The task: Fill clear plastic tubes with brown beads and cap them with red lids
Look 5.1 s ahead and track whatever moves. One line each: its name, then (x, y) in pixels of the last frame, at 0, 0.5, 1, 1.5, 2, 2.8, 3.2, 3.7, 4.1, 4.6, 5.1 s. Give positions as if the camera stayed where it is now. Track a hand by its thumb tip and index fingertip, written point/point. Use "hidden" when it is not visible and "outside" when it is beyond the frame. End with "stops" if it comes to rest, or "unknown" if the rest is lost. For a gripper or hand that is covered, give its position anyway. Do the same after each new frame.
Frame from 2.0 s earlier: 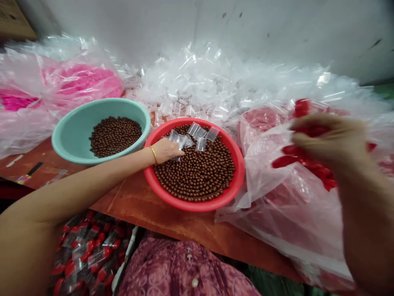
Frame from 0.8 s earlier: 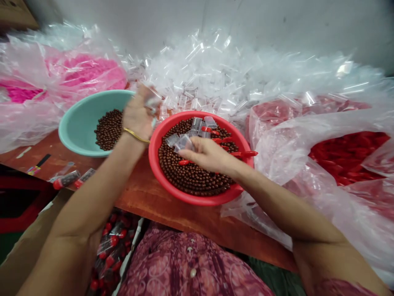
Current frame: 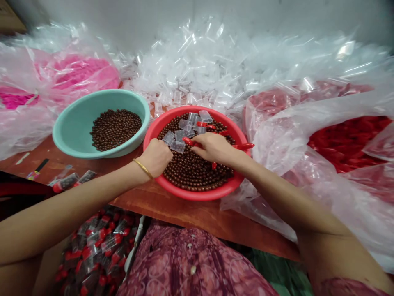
clear plastic tube: hidden hidden (195, 151) (185, 154) (188, 157) (186, 163) (189, 173) (184, 179) (84, 224) hidden hidden
red plastic lid: (189, 142) (209, 146) (216, 147) (200, 147) (197, 152) (193, 158) (197, 170) (192, 175) (92, 218) hidden hidden
clear plastic tube: hidden hidden hidden hidden (174, 151) (174, 151) (174, 151) (174, 151) (174, 151) (178, 151) (184, 152)
red plastic lid: hidden hidden hidden hidden hidden hidden hidden hidden (205, 159) (209, 148) (212, 144)
left hand: (166, 154)/(164, 162) (194, 171)/(196, 173) (202, 163)/(202, 155) (193, 164)/(192, 154) (193, 167)/(196, 158) (194, 170)/(188, 169) (191, 181)/(189, 180) (188, 182)/(186, 180) (91, 214)/(90, 218) (175, 152)/(175, 153) (186, 164)/(186, 169)
right hand: (193, 148)/(194, 150) (215, 141)/(213, 140) (222, 140)/(227, 143) (206, 149)/(207, 152) unknown

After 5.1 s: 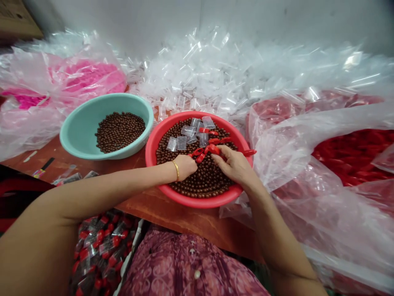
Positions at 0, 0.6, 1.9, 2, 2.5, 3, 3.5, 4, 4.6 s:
clear plastic tube: (185, 157) (194, 158) (182, 164) (182, 164) (180, 164) (185, 173) (189, 182) (106, 206) hidden
red plastic lid: (214, 150) (221, 143) (187, 155) (185, 156) (183, 157) (191, 170) (195, 182) (109, 198) hidden
red plastic lid: hidden hidden hidden hidden hidden hidden hidden (199, 156) (210, 149)
left hand: (187, 169)/(186, 173) (198, 166)/(199, 159) (189, 173)/(187, 166) (189, 173)/(187, 165) (189, 172)/(188, 165) (189, 183)/(185, 181) (191, 189)/(191, 182) (119, 202)/(114, 204) (165, 149)/(166, 150)
right hand: (212, 154)/(210, 153) (225, 144)/(225, 157) (198, 159)/(187, 150) (196, 161)/(183, 151) (192, 166)/(178, 152) (196, 167)/(186, 164) (182, 147)/(174, 139) (199, 156)/(199, 155) (208, 153)/(205, 151)

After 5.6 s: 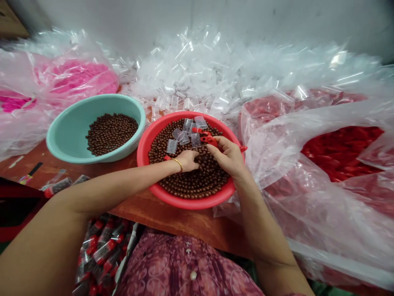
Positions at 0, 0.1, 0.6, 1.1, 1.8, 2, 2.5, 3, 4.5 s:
clear plastic tube: (197, 152) (200, 153) (184, 158) (179, 161) (179, 166) (176, 166) (182, 177) (181, 177) hidden
red plastic lid: (209, 140) (209, 139) (205, 140) (201, 142) (181, 158) (179, 159) (187, 174) (187, 174) hidden
left hand: (198, 165)/(199, 162) (201, 163)/(204, 157) (189, 170)/(188, 159) (179, 170)/(181, 160) (182, 173)/(181, 166) (181, 173)/(177, 169) (181, 185)/(179, 182) (180, 183)/(178, 177) (174, 161)/(174, 164)
right hand: (207, 145)/(205, 141) (208, 144)/(207, 139) (205, 146)/(201, 142) (202, 148)/(197, 141) (182, 164)/(175, 151) (178, 169)/(173, 152) (187, 135)/(168, 144) (181, 133)/(161, 143) (206, 150)/(203, 152)

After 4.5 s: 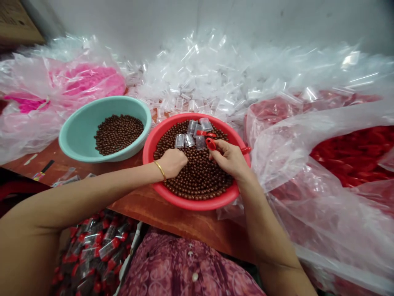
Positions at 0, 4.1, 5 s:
clear plastic tube: (180, 141) (180, 141) (178, 160)
left hand: (179, 161)/(179, 164) (118, 180)/(123, 174) (172, 162)/(171, 161)
right hand: (212, 152)/(208, 153) (209, 162)/(206, 160) (214, 157)/(209, 154)

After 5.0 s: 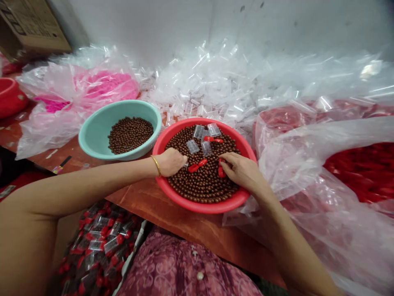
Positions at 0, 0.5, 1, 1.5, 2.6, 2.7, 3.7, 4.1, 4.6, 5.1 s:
clear plastic tube: (185, 163) (189, 162) (194, 162) (199, 162) (191, 169) (192, 171) (186, 175) (191, 184) (187, 187) hidden
red plastic lid: (197, 166) (196, 155) (206, 153) (225, 141) (206, 160) (203, 162) (195, 172) (201, 182) (196, 184) hidden
left hand: (180, 164)/(179, 163) (193, 172)/(193, 173) (200, 173)/(201, 174) (201, 171)/(206, 164) (200, 179)/(202, 171) (200, 179)/(201, 172) (198, 185)/(193, 181) (195, 193)/(189, 190) (196, 192)/(194, 190) unknown
right hand: (222, 162)/(217, 158) (205, 164)/(198, 163) (212, 148)/(210, 151) (226, 146)/(219, 149) (209, 165)/(202, 159) (206, 168)/(200, 161) (204, 183)/(191, 170) (206, 150)/(192, 154) (187, 148)/(176, 148) (221, 167)/(214, 162)

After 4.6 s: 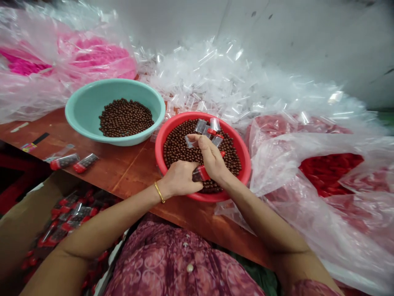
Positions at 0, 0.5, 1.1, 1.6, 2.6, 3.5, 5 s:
clear plastic tube: (190, 141) (190, 141) (193, 141) (193, 144) (192, 153) (200, 159) (196, 162)
red plastic lid: (222, 154) (215, 161) (239, 145) (243, 144) (210, 144) (206, 147) (203, 155)
right hand: (202, 137)/(185, 137) (220, 161)/(213, 156) (232, 147)/(231, 142) (236, 146)/(235, 142) (216, 148)/(208, 142) (205, 154)/(198, 146) (206, 162)/(196, 150)

